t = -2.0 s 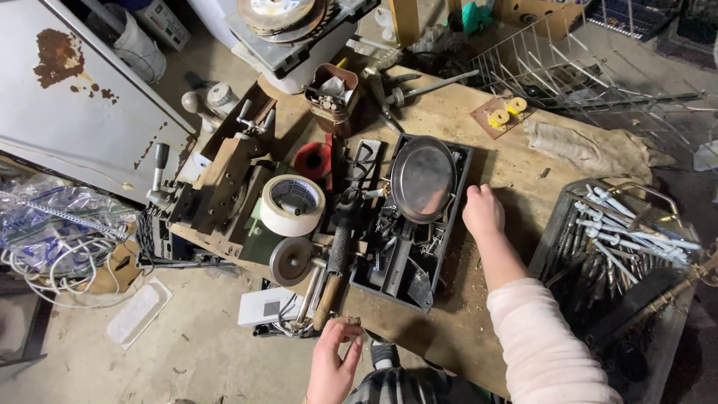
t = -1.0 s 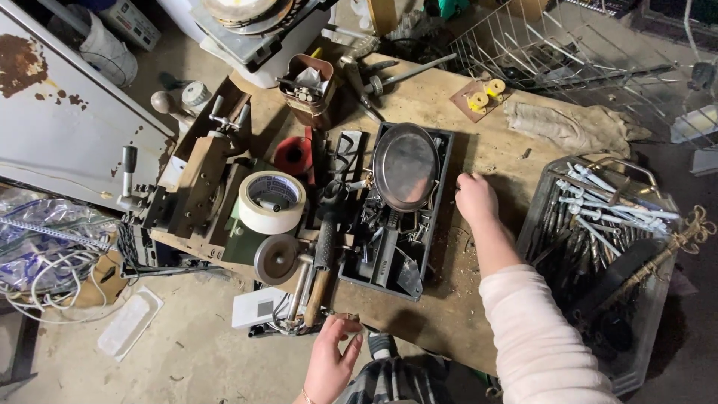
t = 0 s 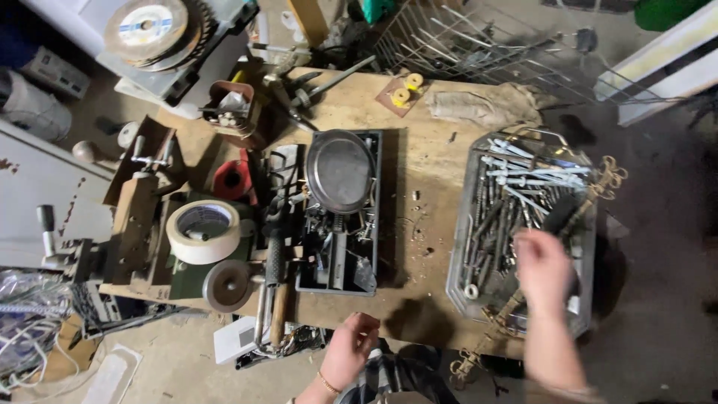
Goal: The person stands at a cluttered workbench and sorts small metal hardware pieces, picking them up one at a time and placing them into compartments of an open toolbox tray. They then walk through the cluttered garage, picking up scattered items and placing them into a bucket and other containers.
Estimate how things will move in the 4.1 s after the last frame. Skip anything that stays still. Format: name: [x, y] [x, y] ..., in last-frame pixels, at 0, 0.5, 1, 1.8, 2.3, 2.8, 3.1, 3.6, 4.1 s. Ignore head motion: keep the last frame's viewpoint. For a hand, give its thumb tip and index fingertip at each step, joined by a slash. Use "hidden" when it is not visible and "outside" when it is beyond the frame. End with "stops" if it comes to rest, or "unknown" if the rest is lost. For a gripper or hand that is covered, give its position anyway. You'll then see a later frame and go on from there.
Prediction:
silver serving tray of drill bits and bolts: [525, 230] [523, 237] [514, 233] [458, 237] [451, 231] [451, 231] [451, 231] [451, 231] hidden
small metal hardware piece: [519, 236] hidden hidden hidden hidden [485, 258] [439, 285] [361, 390] outside
left hand: [375, 330]/[379, 327] [458, 332]/[452, 326] [455, 304]/[448, 302] [389, 312]/[387, 320] [354, 335]/[359, 341] [298, 380]/[308, 388] outside outside outside
right hand: [524, 244]/[522, 234] [581, 263]/[585, 257] [572, 266]/[575, 262] [514, 263]/[515, 260] [528, 249]/[531, 241] [489, 262]/[494, 273] [444, 288]/[448, 292] [365, 395]/[365, 392] outside

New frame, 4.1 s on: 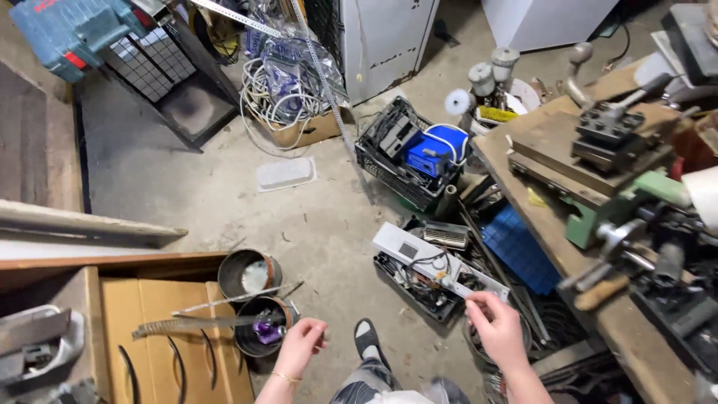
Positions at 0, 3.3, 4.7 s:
black plastic crate with blue device and electronics: [413, 155] [413, 155] [415, 133]
left hand: [321, 326]/[325, 329] outside [383, 118]/[379, 123]
right hand: [470, 305]/[466, 304] [377, 173]/[383, 181] [414, 126]/[416, 133]

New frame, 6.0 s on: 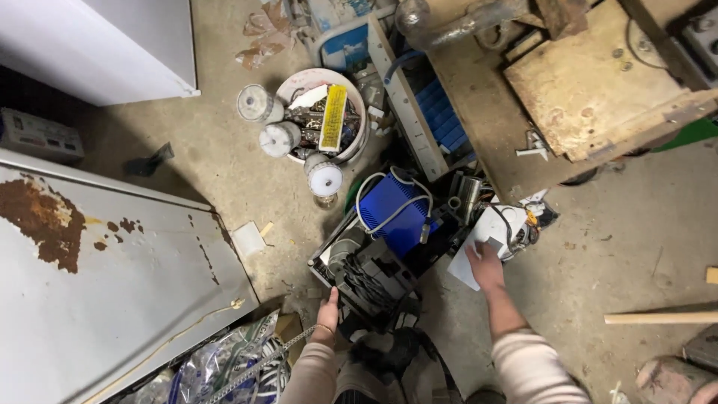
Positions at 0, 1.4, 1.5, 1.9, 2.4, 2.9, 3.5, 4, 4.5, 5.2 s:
black plastic crate with blue device and electronics: [387, 249] [404, 297] [412, 311] [442, 347] [431, 289] [420, 240] [426, 226] [416, 224] stops
long perforated metal strip: [252, 368] [252, 368] [252, 368] [252, 368] [252, 368] [252, 368] [252, 368] [252, 368] [252, 368] outside
left hand: [334, 286]/[331, 299] [326, 302]/[328, 308] [329, 305]/[332, 311] [364, 313]/[361, 316] [388, 219]/[375, 230] [388, 166]/[373, 176] [400, 150]/[386, 158] [292, 306]/[298, 320] outside outside
right hand: [468, 246]/[477, 243] [464, 263]/[465, 261] [478, 283]/[475, 283] [523, 349]/[514, 356] [490, 327]/[476, 327] [463, 282]/[450, 285] [461, 270]/[455, 269] [461, 299]/[456, 303] [429, 300]/[430, 299] [444, 288]/[442, 279]

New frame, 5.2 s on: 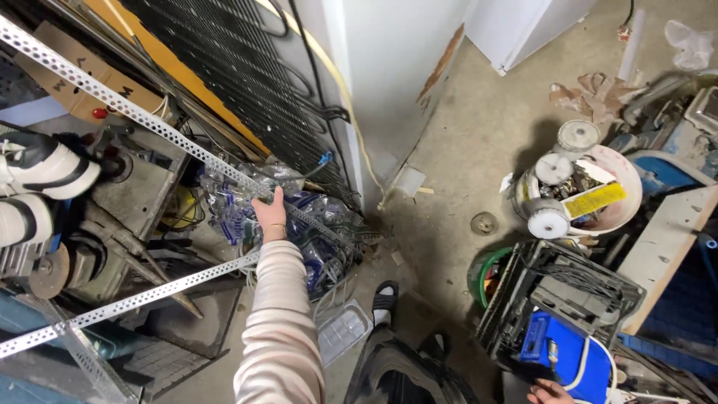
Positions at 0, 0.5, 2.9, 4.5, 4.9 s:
long perforated metal strip: [185, 144] [190, 137] outside [45, 61] hidden
left hand: [277, 187]/[253, 200] [273, 179]/[269, 193] outside outside unknown
right hand: [533, 385]/[534, 378] [504, 355]/[505, 350] unknown

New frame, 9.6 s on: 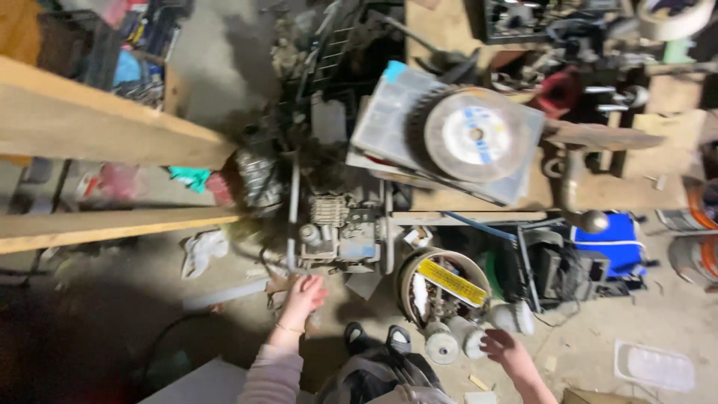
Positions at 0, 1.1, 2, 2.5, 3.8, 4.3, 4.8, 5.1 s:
gray organizer case topped with saw blades: [449, 135] [444, 134] [453, 124] [453, 127] [460, 116] stops
metal sprinkler head on a rod: [440, 58] [440, 58] [440, 58] [440, 58] [450, 78] [448, 34] outside [471, 144]
left hand: [320, 278]/[320, 279] [363, 136]/[353, 129] [378, 141]/[362, 138] [380, 153]/[365, 152] [420, 56]/[420, 56] [412, 29]/[406, 19] outside [430, 129]/[430, 123]
right hand: [485, 341]/[483, 332] [500, 184]/[517, 186] [520, 156]/[530, 158] [525, 156]/[534, 153] unknown

